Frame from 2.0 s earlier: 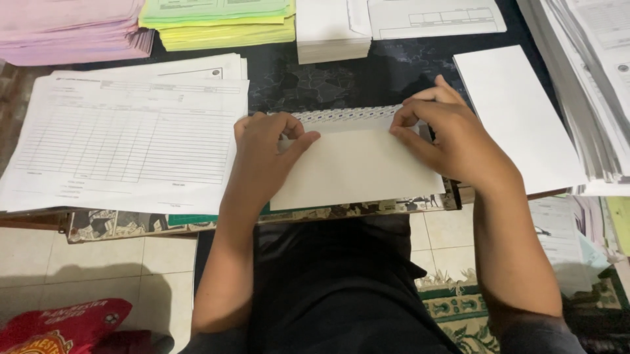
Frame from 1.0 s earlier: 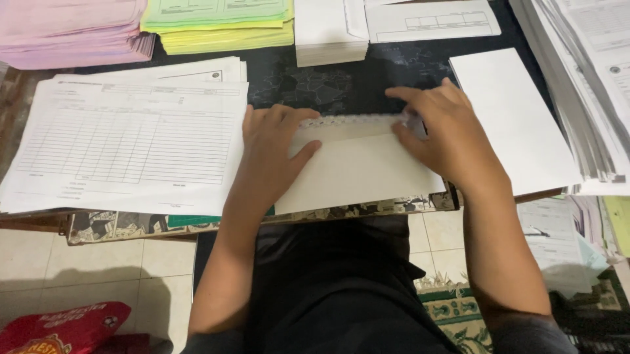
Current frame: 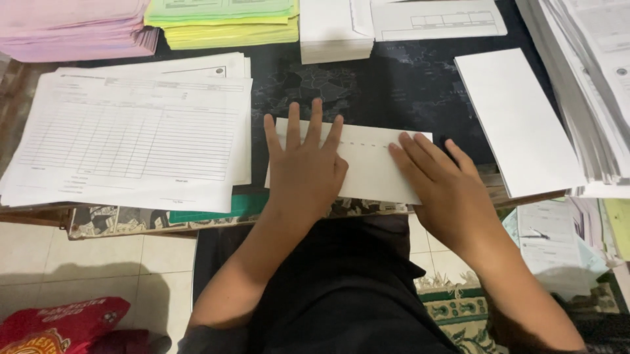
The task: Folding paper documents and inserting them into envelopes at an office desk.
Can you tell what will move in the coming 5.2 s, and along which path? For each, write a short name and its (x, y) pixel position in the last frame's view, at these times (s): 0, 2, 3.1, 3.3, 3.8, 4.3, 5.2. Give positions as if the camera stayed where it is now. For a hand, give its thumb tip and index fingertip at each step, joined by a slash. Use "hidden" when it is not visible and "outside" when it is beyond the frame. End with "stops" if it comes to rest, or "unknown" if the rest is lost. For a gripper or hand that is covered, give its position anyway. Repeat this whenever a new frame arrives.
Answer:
white envelope: (352, 162) outside outside outside outside outside outside
white envelope: (518, 120) (518, 120) (518, 120) (518, 120) (518, 120) (518, 120) (539, 117)
left hand: (340, 155)/(340, 117) outside (336, 39)/(310, 16) (337, 44)/(304, 18) (333, 41)/(299, 13) (356, 15)/(325, 13) (368, 178)/(351, 119)

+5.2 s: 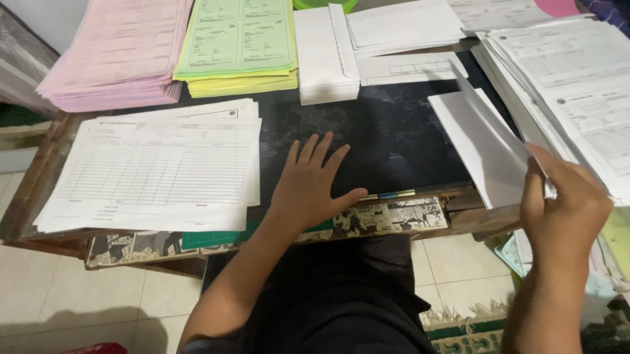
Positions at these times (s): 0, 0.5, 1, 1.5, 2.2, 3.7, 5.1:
white envelope: (497, 133) (413, 151) (367, 161) (357, 167) (363, 164) (363, 162) (363, 152)
left hand: (364, 193)/(347, 145) (347, 166)/(311, 114) (326, 157)/(317, 122) (336, 162)/(331, 152) (330, 158)/(326, 154) (333, 147)/(332, 148) (354, 172)/(339, 138)
right hand: (543, 167)/(528, 146) (494, 147)/(487, 135) (425, 143)/(421, 116) (385, 163)/(379, 146) (378, 165)/(376, 161) (379, 167)/(372, 161) (406, 88)/(411, 58)

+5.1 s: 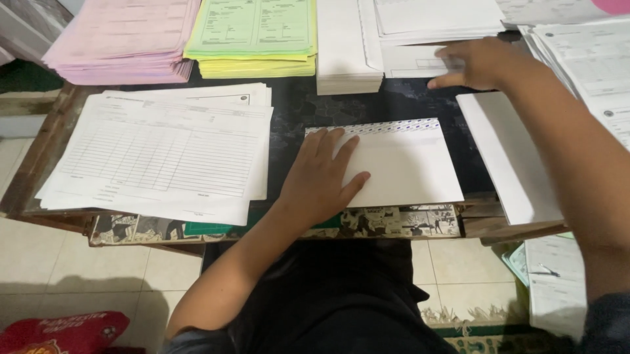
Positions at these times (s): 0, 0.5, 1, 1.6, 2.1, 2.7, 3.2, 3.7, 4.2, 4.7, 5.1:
white envelope: (382, 165) (383, 166) (381, 166) (384, 172) (385, 175) (384, 176) (384, 177) (382, 178) stops
folded printed form: (433, 61) (440, 42) (431, 70) (397, 127) (398, 123) (381, 129) (377, 130) (370, 133) stops
left hand: (367, 175)/(354, 137) (367, 175)/(355, 138) (368, 177)/(354, 140) (364, 173)/(347, 151) (350, 156)/(347, 155) (356, 154)/(354, 152) (361, 154)/(359, 152) (354, 158)/(352, 158) (357, 161)/(348, 157) (366, 162)/(349, 146) (390, 157)/(385, 153)
right hand: (430, 87)/(439, 53) (452, 55)/(445, 47) (433, 59)/(432, 60) (367, 126)/(382, 113) (364, 122)/(379, 106) (347, 139)/(360, 123) (349, 143)/(352, 127) (364, 132)/(360, 117) (398, 134)/(392, 116) (408, 136)/(397, 116) (411, 138)/(399, 111)

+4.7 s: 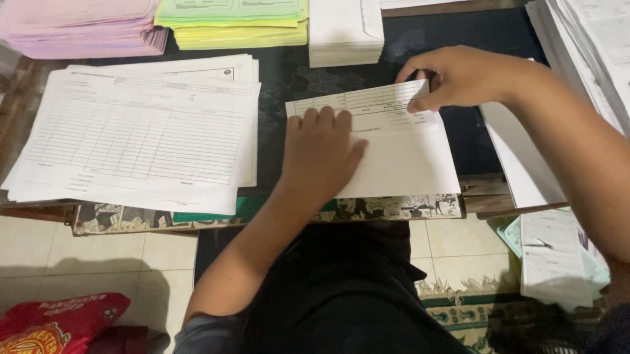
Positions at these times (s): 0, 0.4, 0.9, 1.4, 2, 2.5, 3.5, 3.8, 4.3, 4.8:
white envelope: (374, 160) (376, 158) (374, 158) (372, 157) (373, 153) (373, 158) (374, 165) (366, 171) (360, 164) (350, 177)
folded printed form: (362, 110) (364, 109) (366, 111) (378, 119) hidden hidden hidden hidden hidden hidden
left hand: (363, 141)/(345, 124) (390, 136)/(385, 132) (388, 132)/(383, 129) (384, 138)/(381, 125) (383, 133)/(381, 128) (362, 142)/(352, 136) (354, 147)/(351, 115) (354, 159)/(356, 142) (376, 162)/(361, 125) (366, 176)/(369, 157)
right hand: (410, 111)/(397, 89) (414, 114)/(401, 83) (419, 89)/(398, 88) (403, 127)/(396, 101) (405, 144)/(403, 131) (408, 144)/(406, 140) (415, 148)/(414, 102) (411, 178)/(407, 138) (422, 216)/(407, 187) (389, 201)/(383, 195)

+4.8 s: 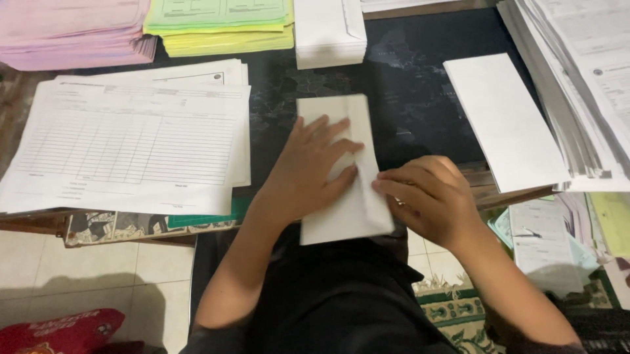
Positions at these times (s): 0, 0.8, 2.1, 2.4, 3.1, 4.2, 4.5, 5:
white envelope: (342, 169) (369, 141) (327, 12) (329, 13) outside outside stops
left hand: (358, 168)/(359, 150) (348, 164)/(323, 109) (300, 10)/(295, 3) (304, 12)/(302, 13) (327, 41)/(297, 33) (323, 58)/(294, 24) (322, 56)/(293, 11) (323, 54)/(300, 23)
right hand: (381, 190)/(374, 184) (406, 148)/(402, 143) unknown

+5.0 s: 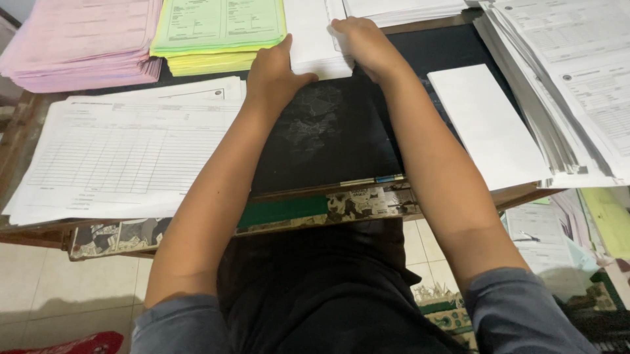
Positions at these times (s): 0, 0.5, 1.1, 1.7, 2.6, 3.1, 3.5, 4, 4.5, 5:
white sheet with printed table: (130, 159) (130, 159) (130, 159) (130, 159) (130, 159) (133, 168) (228, 162) (291, 161) (380, 140) (359, 142)
left hand: (318, 78)/(295, 51) (317, 78)/(299, 50) (325, 65)/(290, 61) (330, 42)/(289, 42) (212, 226)/(202, 190) (176, 213)/(184, 184) (287, 194)/(299, 163) (366, 210)/(357, 166) (357, 218)/(325, 147) (374, 210)/(342, 143)
right hand: (335, 21)/(344, 28) (334, 36)/(353, 10) (336, 27)/(344, 10) (333, 26)/outside (357, 156)/(363, 116) (358, 155)/(362, 120) (347, 145)/(347, 100) (377, 133)/(370, 131) (460, 122)/(448, 128) (431, 136)/(404, 103)

